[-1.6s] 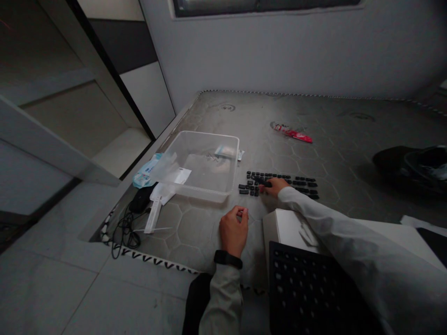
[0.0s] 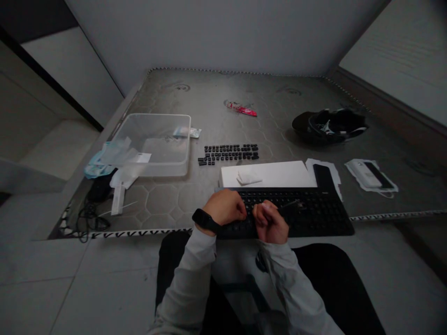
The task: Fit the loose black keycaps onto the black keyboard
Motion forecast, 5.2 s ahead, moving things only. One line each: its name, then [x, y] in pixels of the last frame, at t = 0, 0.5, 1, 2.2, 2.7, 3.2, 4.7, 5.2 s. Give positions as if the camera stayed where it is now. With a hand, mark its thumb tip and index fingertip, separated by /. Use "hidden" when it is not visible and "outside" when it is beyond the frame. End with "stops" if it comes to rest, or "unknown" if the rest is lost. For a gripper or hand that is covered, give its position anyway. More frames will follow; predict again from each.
black keycap puller tool: [285, 207] [282, 206] [270, 204] [271, 240] [281, 233] [283, 215] [260, 204] [257, 193]
left hand: [242, 216]/[247, 218] [244, 214]/[246, 215] [244, 213]/[245, 212] [244, 217]/[244, 213] [243, 212]/[244, 213] [239, 197]/[238, 197] [243, 201]/[243, 199] [237, 197]/[239, 195]
right hand: [263, 203]/[270, 220] [257, 199]/[261, 218] [250, 200]/[254, 217] [244, 222]/[251, 240] [256, 216]/[255, 234] [259, 200]/[260, 220] [245, 201]/[244, 197] [239, 198]/[242, 195]

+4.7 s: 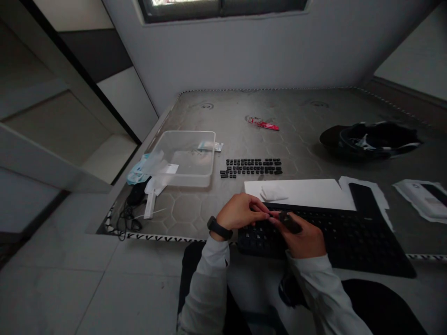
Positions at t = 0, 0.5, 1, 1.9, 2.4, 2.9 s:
black keycap puller tool: [289, 222] [285, 210] [257, 191] [244, 174] [240, 169] [241, 169]
small black keycap: [270, 216] [265, 210] [247, 198] [241, 181] [239, 175] [240, 177]
left hand: [270, 217]/[269, 215] [264, 213]/[265, 211] [245, 198]/[246, 196] [222, 194]/[223, 194] stops
right hand: [273, 218]/[271, 214] [266, 214]/[268, 210] [249, 199]/[248, 195] unknown

